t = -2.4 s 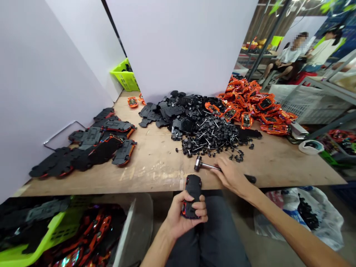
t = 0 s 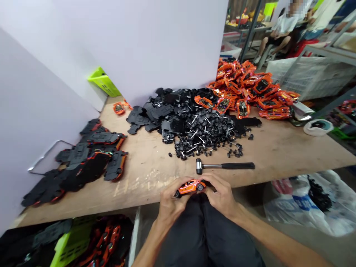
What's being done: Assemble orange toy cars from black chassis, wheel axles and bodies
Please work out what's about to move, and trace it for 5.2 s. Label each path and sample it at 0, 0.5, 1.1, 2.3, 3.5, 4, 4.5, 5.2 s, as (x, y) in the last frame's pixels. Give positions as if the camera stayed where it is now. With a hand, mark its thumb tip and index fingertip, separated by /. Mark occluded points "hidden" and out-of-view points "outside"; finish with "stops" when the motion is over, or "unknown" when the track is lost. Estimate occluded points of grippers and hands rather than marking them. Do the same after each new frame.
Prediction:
orange toy car with black underside: (191, 187) (75, 150) (84, 150) stops
black car chassis: hidden hidden hidden (160, 174) (169, 188) (168, 181) (173, 179) (173, 178)
left hand: (198, 195)/(195, 183) (79, 150)/(73, 150) (167, 139)/(163, 139) (151, 172)/(154, 169) (166, 184)/(159, 185) (166, 178)/(158, 177) (170, 175)/(161, 174) (168, 176)/(162, 173)
right hand: (206, 186)/(201, 183) (223, 173)/(221, 163) (214, 153)/(210, 152) (165, 173)/(163, 152) (182, 190)/(178, 186) (275, 136)/(273, 138) (264, 120)/(260, 113) (253, 125)/(254, 128)

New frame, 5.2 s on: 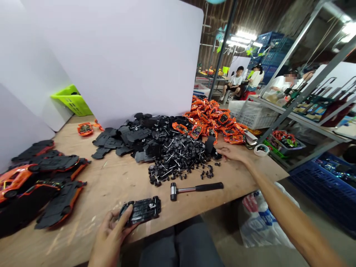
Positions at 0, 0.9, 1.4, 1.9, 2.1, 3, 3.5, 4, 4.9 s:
black car chassis: (141, 211) (140, 216) (140, 222) (135, 234) (133, 236) (157, 215) (168, 211) (162, 212) (163, 213)
orange car body: hidden (239, 165) (235, 163) (138, 221) (135, 224) (157, 222) (167, 218) (161, 220) (162, 219)
left hand: (135, 209)/(127, 207) (131, 211)/(127, 212) (136, 216)/(127, 218) (112, 215)/(128, 217) (125, 217)/(123, 223) (154, 233)/(155, 217) (169, 231)/(168, 218) (167, 226)/(160, 215) (158, 221)/(162, 217)
right hand: (217, 149)/(219, 152) (246, 162)/(242, 157) (232, 166)/(240, 170) (143, 231)/(133, 216) (146, 229)/(136, 215) (167, 219)/(168, 211) (168, 216)/(168, 211) (166, 222)/(171, 204) (170, 218)/(170, 212)

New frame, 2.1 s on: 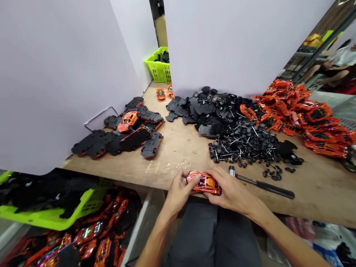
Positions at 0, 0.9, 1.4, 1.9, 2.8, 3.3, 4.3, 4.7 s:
small hammer with black grip: (259, 183) (259, 183) (259, 183) (259, 183) (259, 183) (262, 182) (248, 199) (250, 183)
black car chassis: (202, 191) (224, 186) (233, 188) (229, 186) (228, 187) (228, 215) (220, 208) (222, 210)
orange car body: (204, 182) (225, 192) (232, 193) (229, 192) (228, 192) (220, 211) (211, 219) (213, 218)
left hand: (202, 174)/(193, 177) (225, 200)/(222, 187) (233, 205)/(231, 193) (235, 201)/(226, 187) (226, 192)/(227, 190) (235, 233)/(233, 223) (222, 210)/(231, 206) (223, 209)/(230, 205)
right hand: (209, 191)/(204, 176) (235, 195)/(235, 188) (236, 192)/(234, 188) (236, 197)/(242, 184) (234, 195)/(236, 190) (252, 185)/(248, 177) (257, 202)/(238, 189) (248, 192)/(233, 181)

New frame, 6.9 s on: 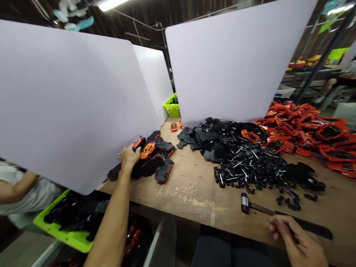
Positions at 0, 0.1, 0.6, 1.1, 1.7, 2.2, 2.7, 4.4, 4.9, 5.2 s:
black car chassis: hidden hidden (213, 151) (186, 159) (201, 190) (210, 203) (221, 205) hidden hidden hidden
metal axle with black wheels: hidden hidden hidden hidden (226, 208) (209, 202) hidden hidden hidden hidden
bunch of orange car bodies: hidden hidden hidden hidden (351, 164) (351, 164) (351, 164) (320, 180) (329, 186) (336, 192)
left hand: (134, 147)/(130, 144) (138, 146)/(133, 142) (208, 155)/(210, 149) (183, 152)/(179, 156) (193, 180)/(190, 182) (200, 195)/(196, 197) (217, 200)/(207, 197) unknown
right hand: (276, 220)/(269, 222) (276, 217)/(268, 215) (263, 211)/(258, 205) (234, 177)/(231, 177) (229, 203)/(222, 199) (212, 213)/(216, 185) (270, 188)/(270, 173) (335, 133)/(337, 132) (331, 162)/(320, 161) outside/(347, 175)

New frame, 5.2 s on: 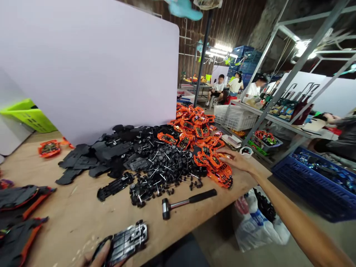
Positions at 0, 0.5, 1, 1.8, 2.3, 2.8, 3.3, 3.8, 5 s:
black car chassis: hidden (121, 250) (127, 257) (140, 247) (141, 259) (140, 261) (139, 260) (148, 233) (144, 239)
orange car body: hidden (191, 203) (176, 206) (172, 199) (145, 242) (142, 246) (140, 245) (149, 242) (147, 228)
right hand: (221, 158)/(217, 152) (195, 199)/(189, 193) (178, 216)/(175, 193) (171, 210)/(167, 192) (142, 263)/(140, 231) (141, 264)/(137, 235) outside/(142, 232) (157, 242)/(156, 229) (153, 247)/(162, 216)

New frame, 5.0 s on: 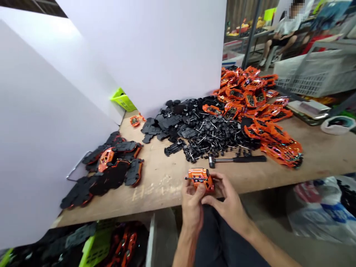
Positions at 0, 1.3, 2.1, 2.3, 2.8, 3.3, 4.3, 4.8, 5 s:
small hammer with black grip: (235, 159) (231, 159) (222, 177) (222, 172) (229, 170) stops
black car chassis: (198, 185) (198, 213) (194, 207) (196, 207) (196, 206) (193, 198) (119, 177) hidden hidden
orange car body: (199, 178) (190, 212) (187, 219) (188, 219) (188, 217) (193, 191) (110, 177) hidden hidden
left hand: (201, 184)/(196, 178) (203, 227)/(206, 216) (195, 213)/(199, 205) (196, 212)/(198, 204) (199, 209)/(202, 202) (200, 200)/(193, 188) (126, 177)/(119, 175) unknown
right hand: (205, 192)/(211, 173) (220, 164)/(219, 161) (218, 188)/(200, 184) (216, 183)/(198, 180) (222, 176)/(210, 170) (206, 200)/(208, 186) (236, 178)/(234, 169) (288, 146)/(293, 133) (277, 142)/(279, 134)

